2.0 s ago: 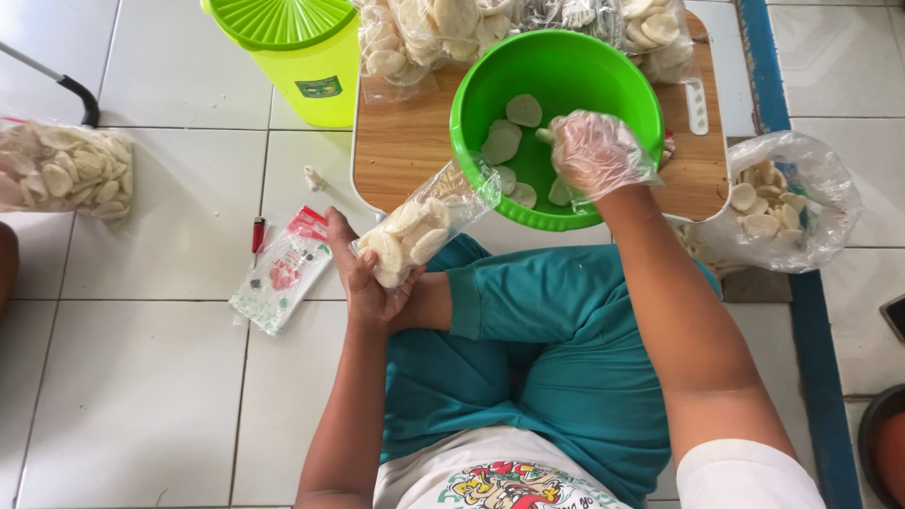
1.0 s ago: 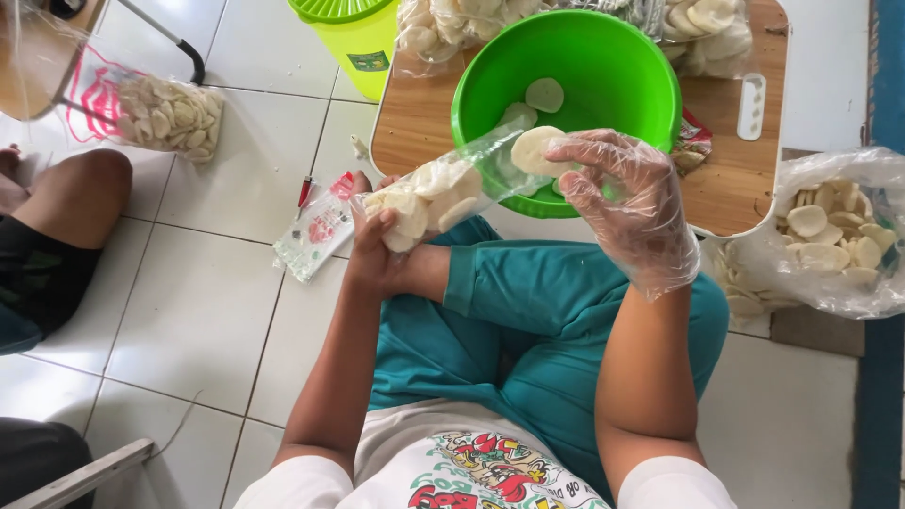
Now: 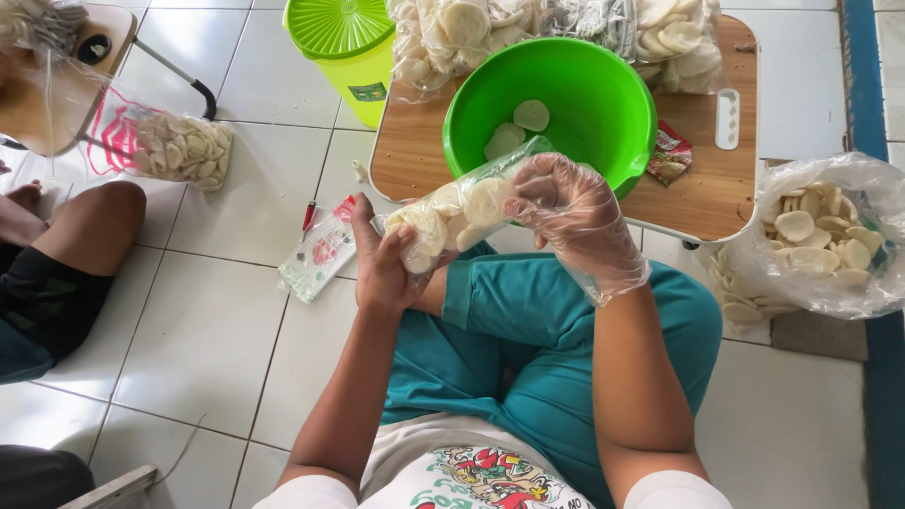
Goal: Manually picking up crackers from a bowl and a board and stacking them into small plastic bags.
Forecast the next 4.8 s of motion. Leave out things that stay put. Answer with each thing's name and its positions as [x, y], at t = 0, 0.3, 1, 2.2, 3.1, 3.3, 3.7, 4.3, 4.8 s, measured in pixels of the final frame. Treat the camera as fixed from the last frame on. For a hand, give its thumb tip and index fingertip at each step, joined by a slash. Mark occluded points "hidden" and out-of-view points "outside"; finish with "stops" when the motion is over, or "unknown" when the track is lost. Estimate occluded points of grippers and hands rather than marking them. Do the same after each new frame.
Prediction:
small clear plastic bag of crackers: [455, 212] [455, 210] [444, 210] [442, 221] [432, 269] [428, 269] [404, 251] [411, 257] [408, 246]
round white cracker: [488, 201] [480, 200] [462, 201] [464, 220] hidden hidden hidden hidden hidden
left hand: [405, 230]/[350, 196] [402, 226]/[347, 194] [386, 228]/[352, 195] [387, 230]/[367, 192] [446, 296]/[448, 241] [446, 296]/[443, 237] [428, 285]/[409, 223] [440, 280]/[424, 230] [436, 279]/[418, 222]
right hand: [505, 208]/[519, 185] [497, 198]/[508, 186] [496, 205]/[494, 186] [492, 219]/[490, 212] [437, 253]/[440, 257] [441, 256]/[447, 262] [434, 249]/[429, 250] [442, 255]/[445, 264] [437, 248]/[445, 254]

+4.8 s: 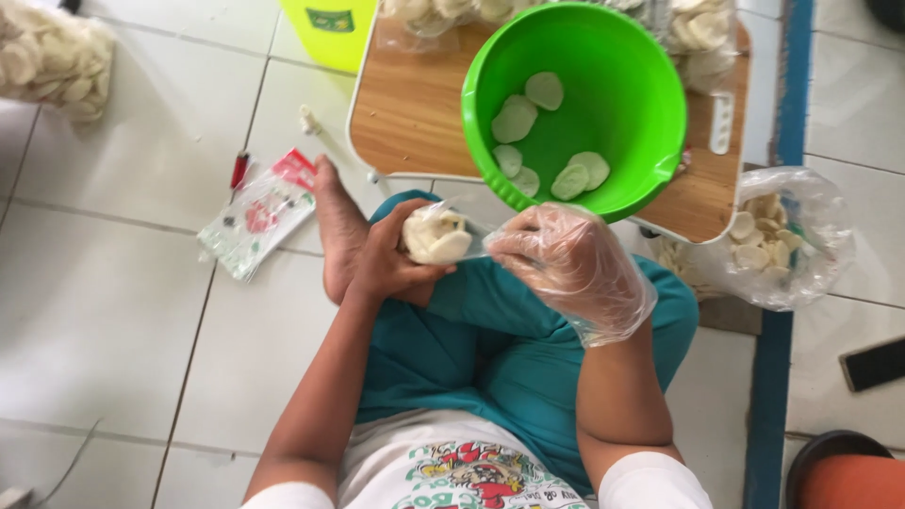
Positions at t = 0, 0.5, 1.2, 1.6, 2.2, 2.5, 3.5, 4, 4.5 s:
small clear plastic bag of crackers: [437, 235] [443, 227] [429, 209] [439, 217] [502, 198] [517, 203] [547, 220] [534, 230] [533, 243]
round white cracker: [570, 181] [570, 181] [580, 175] [599, 126] [641, 165] [629, 176] [544, 210] [524, 230] hidden
left hand: [454, 269]/[433, 202] [459, 268]/[435, 199] [456, 259]/[419, 188] [469, 257]/[414, 192] [503, 258]/[472, 178] [524, 250]/[493, 168] [553, 266]/[519, 175] [533, 271]/[504, 192] [534, 275]/[520, 204]
right hand: [496, 248]/[504, 254] [520, 235]/[522, 240] [570, 174]/[578, 167] [615, 130]/[608, 106] [667, 169]/[665, 176] [678, 209]/[657, 183] [575, 220]/[587, 196] [567, 227]/[569, 223] [566, 250]/[567, 239]

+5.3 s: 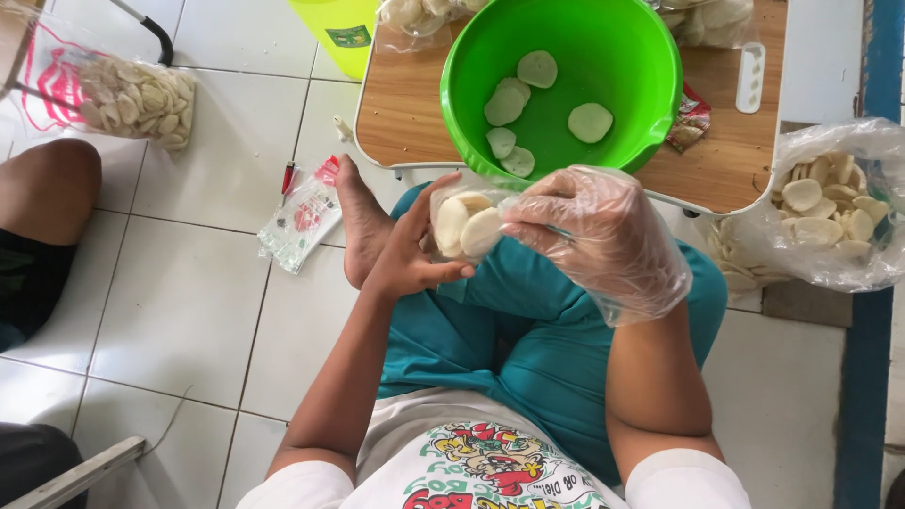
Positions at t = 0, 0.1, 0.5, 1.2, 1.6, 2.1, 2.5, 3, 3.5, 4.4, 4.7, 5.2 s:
small clear plastic bag of crackers: [468, 223] [462, 228] [435, 227] [432, 217] [412, 223] [427, 228] [423, 226] [417, 220] [404, 205] [429, 214] [427, 213] [436, 220]
round white cracker: [501, 141] [501, 141] [501, 141] [501, 141] [501, 141] [501, 141] [501, 141] [501, 141] [501, 141] [501, 141] [531, 143] [447, 188]
round white cracker: [519, 161] [519, 161] [519, 161] [519, 161] [519, 161] [519, 161] [519, 161] [519, 161] [519, 161] [513, 176] [528, 170] [558, 156]
left hand: [480, 278]/[453, 173] [475, 275]/[456, 174] [457, 259]/[456, 184] [442, 256]/[442, 191] [447, 267]/[448, 196] [449, 272]/[447, 193] [446, 258]/[442, 193] [433, 245]/[424, 190] [417, 233]/[405, 184] [468, 253]/[430, 188] [462, 247]/[428, 189] [461, 245]/[422, 191]
right hand: [512, 215]/[512, 219] [496, 221]/[501, 223] [448, 217]/[455, 218] [414, 234]/[425, 188] [410, 250]/[404, 216] [437, 245]/[426, 219] [443, 238]/[436, 224] [466, 216]/[465, 211] [548, 115]/[548, 106] [500, 167]/[508, 153] [533, 148]/[535, 150] [458, 198]/[445, 163]

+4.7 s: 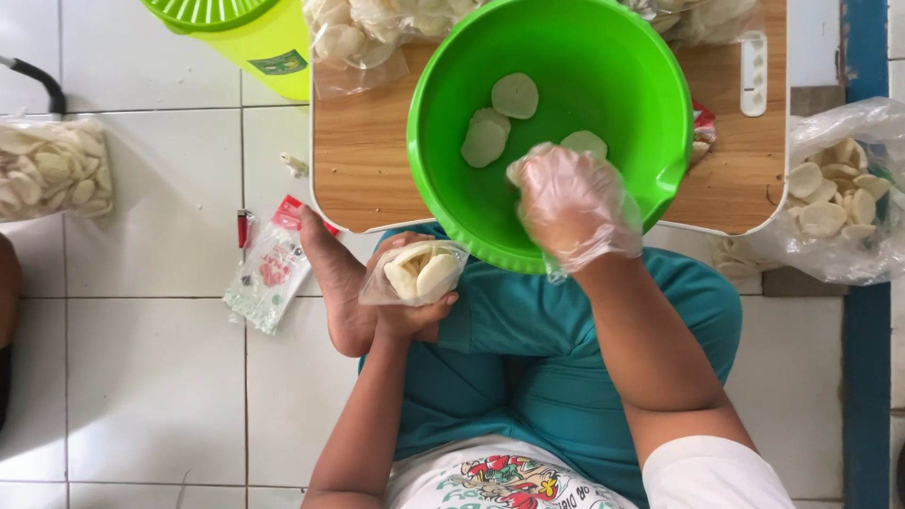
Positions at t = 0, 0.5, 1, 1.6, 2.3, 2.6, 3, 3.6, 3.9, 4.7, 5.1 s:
small clear plastic bag of crackers: [419, 271] [431, 282] [451, 302] [442, 307] [431, 310] [422, 309] stops
round white cracker: [520, 173] [456, 313] hidden hidden hidden hidden hidden hidden hidden hidden hidden
round white cracker: [527, 222] [576, 239] stops
left hand: [464, 303]/[415, 244] [462, 299]/[411, 257] [475, 307]/[421, 262] [472, 306]/[415, 264] [467, 310]/[413, 260] [463, 312]/[408, 260] [460, 320]/[408, 257] [455, 324]/[401, 253] [454, 327]/[402, 257] [447, 332]/[402, 257] [463, 321]/[404, 254]
right hand: [527, 186]/[530, 188] [474, 330]/[456, 304] [465, 302]/[495, 308] [470, 306]/[454, 295] [451, 297]/[431, 310] [440, 310]/[424, 293] [445, 311]/[426, 298] [444, 315]/[415, 308] [406, 333]/[414, 343] [449, 325]/[414, 319] [451, 301]/[476, 333]

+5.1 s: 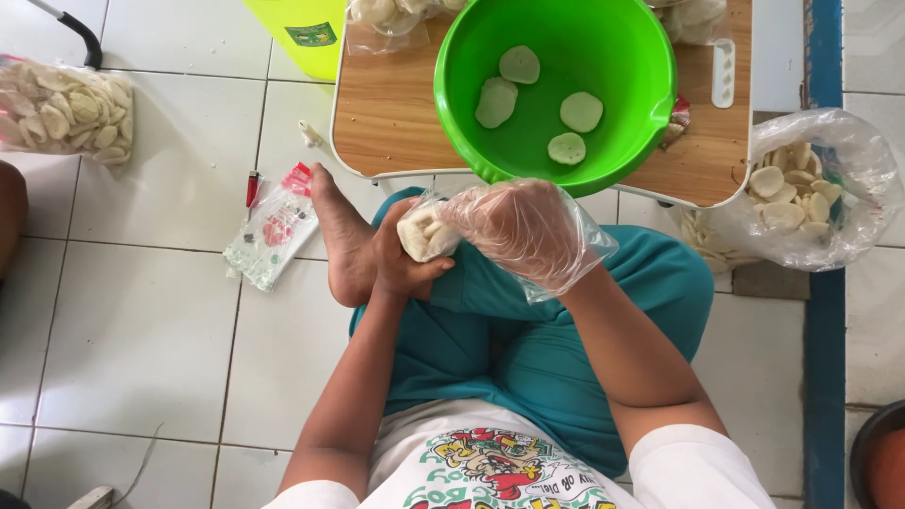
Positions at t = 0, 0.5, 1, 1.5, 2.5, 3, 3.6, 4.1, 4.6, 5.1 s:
small clear plastic bag of crackers: [427, 230] [427, 231] [428, 228] [433, 224] [443, 222] [437, 223] [433, 224] [440, 229] stops
left hand: [464, 264]/[415, 199] [475, 264]/[419, 197] [465, 261]/[419, 194] [470, 258]/[415, 189] [474, 258]/[435, 190] [474, 259]/[428, 193] [471, 259]/[424, 195] [473, 266]/[434, 193] [466, 269]/[437, 201] [469, 264]/[440, 203]
right hand: [460, 197]/[480, 226] [461, 213]/[443, 201] [446, 228]/[437, 206] [471, 189]/[476, 213] [468, 178]/[482, 203] [456, 197]/[472, 208] [460, 203]/[457, 202] [450, 196]/[475, 212] [472, 192]/[495, 220] [530, 186]/[523, 187]

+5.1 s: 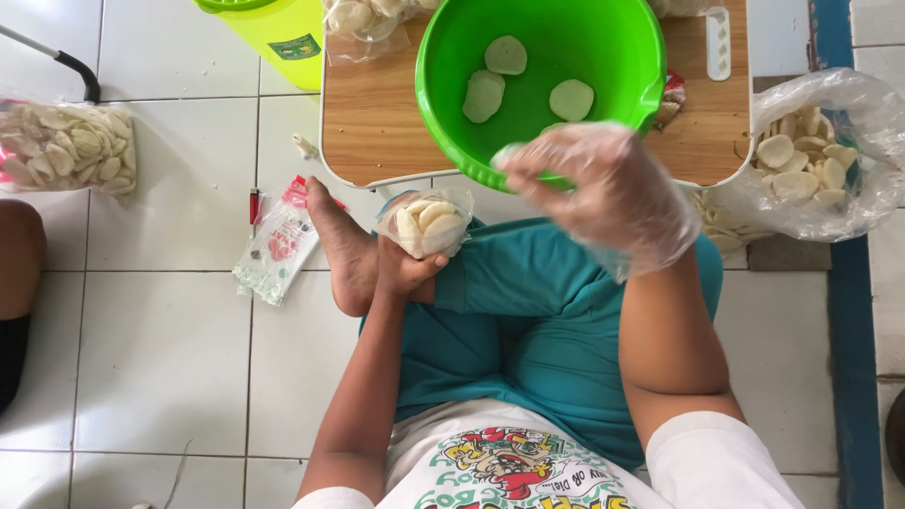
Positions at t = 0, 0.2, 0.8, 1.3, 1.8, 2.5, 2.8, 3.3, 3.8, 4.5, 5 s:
small clear plastic bag of crackers: [427, 223] [428, 211] [424, 203] [424, 203] [424, 203] [432, 208] [425, 209] [420, 203] [413, 197] [405, 193] [421, 217]
round white cracker: [553, 132] [553, 132] [553, 132] [553, 132] [553, 132] [553, 132] [553, 132] [553, 132] [553, 132] [553, 132] [444, 215]
round white cracker: [484, 95] [484, 95] [484, 95] [496, 80] [467, 70] [420, 206] hidden hidden hidden hidden hidden
left hand: [458, 258]/[424, 199] [457, 251]/[424, 186] [452, 241]/[418, 183] [447, 242]/[410, 177] [447, 241]/[410, 177] [452, 245]/[415, 181] [451, 244]/[416, 182] [442, 240]/[406, 181] [436, 234]/[403, 182] [419, 227]/[397, 177] [426, 250]/[426, 197]
right hand: [508, 174]/[501, 176] [572, 113]/[572, 96] [507, 104]/[479, 62] [504, 98]/[509, 89] [489, 69]/[469, 39] [448, 174]/[433, 134] [427, 222]/[408, 201] [454, 93]/[444, 75] [547, 135]/[557, 88] [564, 97]/[551, 71] [423, 209]/[442, 203]

